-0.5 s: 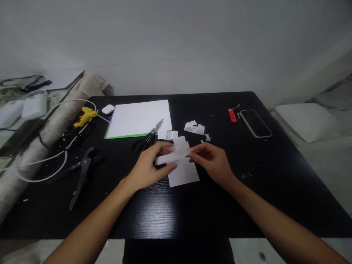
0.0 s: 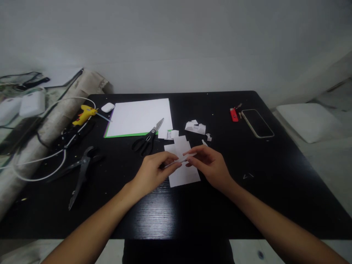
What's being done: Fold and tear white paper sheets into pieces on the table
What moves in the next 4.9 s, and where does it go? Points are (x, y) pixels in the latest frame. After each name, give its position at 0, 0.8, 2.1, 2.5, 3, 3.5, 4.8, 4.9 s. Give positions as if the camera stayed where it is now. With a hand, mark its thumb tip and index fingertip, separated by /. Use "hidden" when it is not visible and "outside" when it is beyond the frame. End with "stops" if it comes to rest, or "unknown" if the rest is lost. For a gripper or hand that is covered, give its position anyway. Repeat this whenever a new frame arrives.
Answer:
white paper strip: (179, 160) (183, 166) (190, 202) (189, 199) (198, 181) stops
left hand: (180, 164)/(178, 160) (184, 167)/(182, 169) (181, 173)/(185, 171) (182, 171)/(182, 169) (180, 164)/(179, 162) (178, 164)/(180, 161) (179, 167)/(183, 164) (179, 167)/(184, 164)
right hand: (187, 158)/(188, 154) (188, 157)/(192, 152) (181, 182)/(181, 161) (180, 180)/(181, 162) (182, 163)/(181, 171) (182, 161)/(183, 169) (183, 164)/(183, 169) (183, 164)/(183, 169)

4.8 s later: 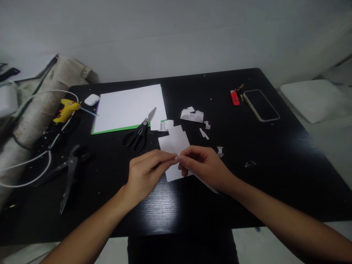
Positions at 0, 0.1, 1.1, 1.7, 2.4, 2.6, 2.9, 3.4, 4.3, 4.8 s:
white paper strip: (197, 176) (197, 176) (199, 178) (199, 177) (191, 173) (189, 172) (186, 170) (181, 166) (177, 163) (176, 159)
left hand: (174, 162)/(178, 158) (173, 162)/(179, 158) (173, 159)/(177, 158) (173, 158)/(175, 157) (172, 153)/(169, 162) (169, 152)/(166, 160) (172, 151)/(168, 160) (172, 151)/(170, 159) (175, 158)/(174, 162) (174, 156)/(172, 161)

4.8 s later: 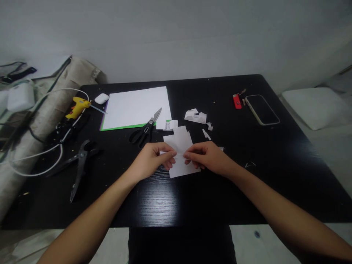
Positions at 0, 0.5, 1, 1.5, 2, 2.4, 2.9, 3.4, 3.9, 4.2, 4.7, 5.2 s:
white paper strip: (180, 156) (179, 159) (179, 160) (180, 158) (177, 162) (176, 164) (177, 163) (175, 163) (171, 166) stops
left hand: (178, 153)/(176, 158) (179, 155)/(179, 161) (178, 158)/(178, 164) (179, 156)/(178, 162) (182, 157)/(182, 163) (182, 158)/(181, 162) (180, 158)/(178, 163) (180, 156)/(178, 161) (180, 157)/(178, 162) (179, 155)/(176, 160) (180, 154)/(178, 159) (181, 154)/(180, 157)
right hand: (182, 155)/(184, 162) (180, 160)/(182, 163) (182, 160)/(183, 160) (183, 151)/(185, 152) (180, 157)/(182, 156) (180, 156)/(183, 156) (181, 153)/(183, 153) (182, 151)/(183, 153) (183, 150)/(182, 148) (187, 142)/(183, 147) (180, 155)/(181, 160) (180, 158)/(181, 162)

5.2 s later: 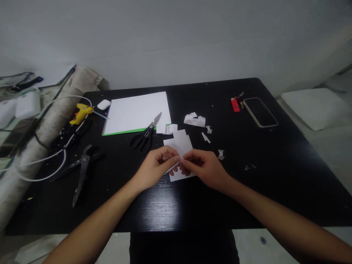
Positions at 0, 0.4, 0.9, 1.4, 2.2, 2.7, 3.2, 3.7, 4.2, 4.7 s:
white paper strip: (169, 170) (166, 174) (165, 174) (165, 175) (168, 172) (168, 174) (169, 172) (170, 171) (175, 166) (177, 165)
right hand: (180, 162)/(181, 165) (182, 162)/(182, 158) (184, 161)/(183, 161) (183, 161)/(182, 161) (183, 156)/(184, 162) (182, 158)/(184, 163) (182, 157)/(184, 163) (183, 152)/(186, 166) (181, 154)/(189, 162) (180, 157)/(186, 163)

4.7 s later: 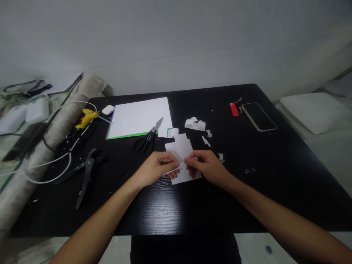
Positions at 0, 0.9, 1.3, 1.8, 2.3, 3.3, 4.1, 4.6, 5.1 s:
white paper strip: (178, 168) (181, 168) (178, 159) (178, 162) (180, 158) (182, 155) (180, 155) stops
left hand: (181, 164)/(179, 168) (179, 167)/(179, 169) (170, 158)/(168, 160) (168, 149)/(168, 149) (170, 157)/(169, 161) (179, 159)/(180, 156) (175, 158)/(174, 157) (175, 157)/(174, 155) (165, 151)/(170, 152)
right hand: (181, 160)/(187, 166) (182, 166)/(186, 170) (188, 156)/(190, 161) (184, 160)/(186, 164) (189, 157)/(192, 161) (184, 158)/(185, 149) (185, 157)/(192, 153) (183, 159)/(185, 158) (192, 156)/(185, 152)

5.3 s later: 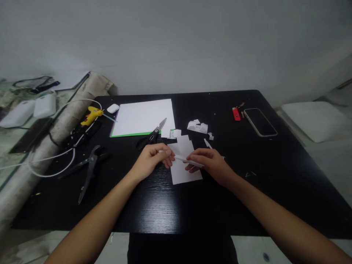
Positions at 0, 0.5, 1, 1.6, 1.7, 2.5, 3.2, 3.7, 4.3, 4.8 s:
white paper strip: (181, 158) (182, 167) (178, 156) (190, 178) (190, 177) (186, 164) (188, 170) (186, 168) (189, 169) (182, 159)
left hand: (172, 151)/(174, 156) (181, 164)/(180, 160) (170, 148)/(166, 154) (184, 161)/(178, 168) (184, 160)/(178, 168) (176, 152)/(173, 160) (177, 154)/(178, 152) (179, 159)/(180, 158) (178, 159)/(178, 152) (171, 147)/(171, 143)
right hand: (191, 157)/(188, 159) (182, 168)/(182, 174) (184, 162)/(186, 170) (180, 170)/(182, 178) (180, 170)/(183, 179) (180, 168)/(183, 174) (182, 164)/(183, 168) (181, 163)/(183, 164) (183, 160)/(181, 168) (183, 168)/(182, 168)

